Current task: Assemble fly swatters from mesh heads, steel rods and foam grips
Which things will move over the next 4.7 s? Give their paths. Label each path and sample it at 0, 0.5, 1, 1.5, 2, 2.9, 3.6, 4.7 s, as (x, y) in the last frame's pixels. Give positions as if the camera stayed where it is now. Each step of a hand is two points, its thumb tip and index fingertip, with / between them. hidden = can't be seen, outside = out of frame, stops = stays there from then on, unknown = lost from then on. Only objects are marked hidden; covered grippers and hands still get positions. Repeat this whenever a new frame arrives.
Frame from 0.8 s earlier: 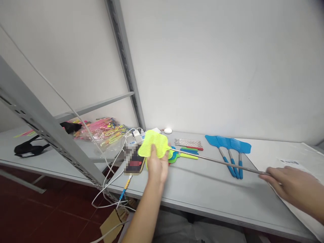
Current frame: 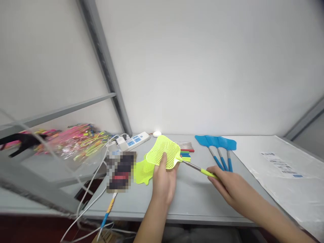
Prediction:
yellow-green telescopic fly swatter: (182, 161) (240, 152) (223, 141) (214, 143) (213, 145) stops
yellow-green foam grip: (182, 159) (182, 159) (182, 159) (182, 159) (182, 159) (182, 159) (183, 174) (163, 181)
telescopic steel rod: hidden hidden hidden hidden hidden hidden (178, 141) (196, 149)
left hand: (166, 153)/(166, 145) (203, 178)/(208, 174) (206, 180)/(211, 178) (205, 182)/(211, 179) (205, 181)/(211, 178) (192, 169)/(196, 167) (183, 174)/(183, 173) (156, 175)/(161, 177)
right hand: (210, 177)/(206, 175) (248, 168)/(246, 161) (231, 156)/(230, 150) (224, 156)/(223, 153) (222, 159)/(221, 158) (205, 157)/(201, 158) (177, 140)/(179, 142) (196, 153)/(197, 154)

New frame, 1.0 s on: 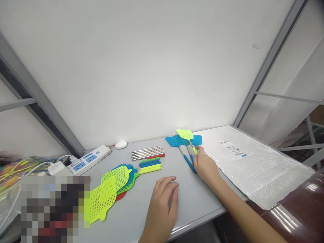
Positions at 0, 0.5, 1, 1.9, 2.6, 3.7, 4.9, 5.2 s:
yellow-green telescopic fly swatter: (190, 142) (183, 145) (182, 147) (179, 151) stops
yellow-green foam grip: (150, 171) (150, 171) (150, 171) (150, 171) (154, 189) (122, 215) (155, 210) (154, 209)
telescopic steel rod: hidden hidden hidden hidden (148, 150) (161, 160) (177, 175) (177, 176)
left hand: (175, 192)/(181, 187) (175, 194)/(181, 188) (175, 194)/(181, 188) (160, 184)/(165, 179) (153, 190)/(154, 189) (107, 213)/(118, 211) (156, 208)/(161, 213) (156, 207)/(161, 211)
right hand: (198, 155)/(196, 149) (192, 156)/(192, 153) (191, 160)/(190, 158) (173, 165)/(169, 167) (146, 150)/(148, 151) (161, 165)/(162, 165) (173, 169)/(166, 190) (174, 169)/(167, 189)

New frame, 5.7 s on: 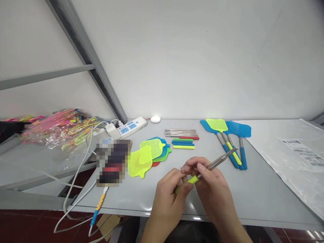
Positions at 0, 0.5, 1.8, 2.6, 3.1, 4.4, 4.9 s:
yellow-green foam grip: (186, 184) (200, 182) (171, 180) (163, 189) (171, 192) (132, 205) (185, 188)
telescopic steel rod: (215, 163) (234, 168) (209, 179) (190, 195) (193, 192) (139, 169) (197, 171)
yellow-green mesh swatter head: (140, 162) (140, 162) (140, 162) (140, 162) (140, 162) (185, 149) (219, 195)
left hand: (191, 182)/(194, 176) (162, 152)/(167, 156) (163, 168)/(164, 179) (126, 150)/(174, 156) (150, 158)/(181, 164) (136, 179)/(146, 181) (198, 184)/(199, 189)
right hand: (198, 164)/(191, 164) (226, 156)/(212, 154) (207, 170)/(210, 178) (199, 198)/(191, 198) (196, 193)/(196, 201) (197, 156)/(201, 149) (216, 172)/(214, 163)

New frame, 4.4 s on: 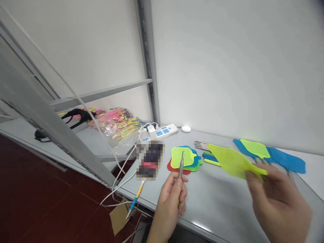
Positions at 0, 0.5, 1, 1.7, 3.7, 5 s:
yellow-green foam grip: (178, 199) (224, 203) hidden hidden hidden hidden
telescopic steel rod: (181, 169) (239, 190) (241, 177) (249, 192) (265, 200) outside
yellow-green mesh swatter head: (233, 162) (277, 224) (323, 186) outside outside outside
left hand: (181, 177)/(185, 182) (242, 203)/(241, 210) (233, 184)/(233, 180) (235, 194)/(238, 188) (255, 207)/(254, 202) outside
right hand: (248, 173)/(253, 167) (267, 198)/(258, 187) (319, 219)/(293, 191) (316, 211)/(303, 231) (300, 201)/(293, 214) (291, 225)/(289, 236)

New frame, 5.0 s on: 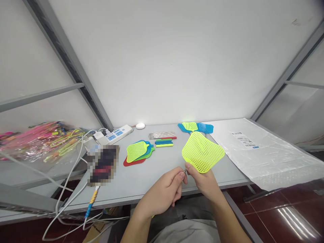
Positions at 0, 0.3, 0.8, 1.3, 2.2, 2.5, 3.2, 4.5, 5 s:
yellow-green foam grip: hidden hidden (143, 190) (141, 188) (144, 184) (115, 176) (119, 175) (71, 189) (45, 199)
telescopic steel rod: (185, 173) (188, 169) (194, 170) (199, 170) (220, 168) (222, 165) (227, 163) (193, 174) (177, 175)
yellow-green mesh swatter head: (202, 153) (221, 147) (246, 154) (266, 149) (306, 147) outside hidden (301, 164) (287, 158)
left hand: (184, 172)/(184, 186) (179, 177)/(174, 187) (180, 178)/(172, 188) (177, 178)/(178, 179) (181, 178)/(178, 181) (148, 165)/(144, 176) (129, 164)/(128, 175) (97, 183)/(111, 179) (71, 188)/(76, 189)
right hand: (186, 164)/(188, 170) (202, 154)/(204, 163) (201, 158)/(208, 173) (198, 159)/(205, 174) (204, 161)/(212, 175) (236, 152)/(243, 169) (248, 150)/(256, 167) (210, 163)/(217, 181) (224, 157)/(229, 176)

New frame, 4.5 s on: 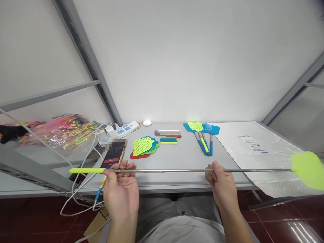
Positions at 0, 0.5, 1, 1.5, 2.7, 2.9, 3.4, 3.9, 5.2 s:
yellow-green foam grip: (87, 171) (68, 176) (89, 172) (138, 170) (98, 168) (114, 167) (100, 167) (108, 169) (151, 171)
telescopic steel rod: (195, 171) (179, 170) (189, 168) (244, 173) (193, 164) (195, 165) (178, 163) (171, 162) (185, 166)
yellow-green mesh swatter head: (308, 169) (294, 162) (295, 165) hidden (290, 160) (281, 163) (261, 160) (242, 156) (229, 160)
left hand: (107, 169)/(119, 167) (86, 171)/(90, 172) (107, 167)/(112, 167) (156, 170)/(160, 168) (124, 165)/(129, 164) (136, 166)/(139, 164) (120, 163)/(124, 163) (129, 163)/(132, 163) (147, 166)/(146, 177)
right hand: (213, 162)/(218, 180) (228, 158)/(231, 177) (239, 157)/(236, 171) (230, 161)/(224, 176) (220, 161)/(215, 161) (207, 165)/(203, 164) (228, 158)/(221, 159) (222, 159)/(213, 157) (217, 161)/(217, 171)

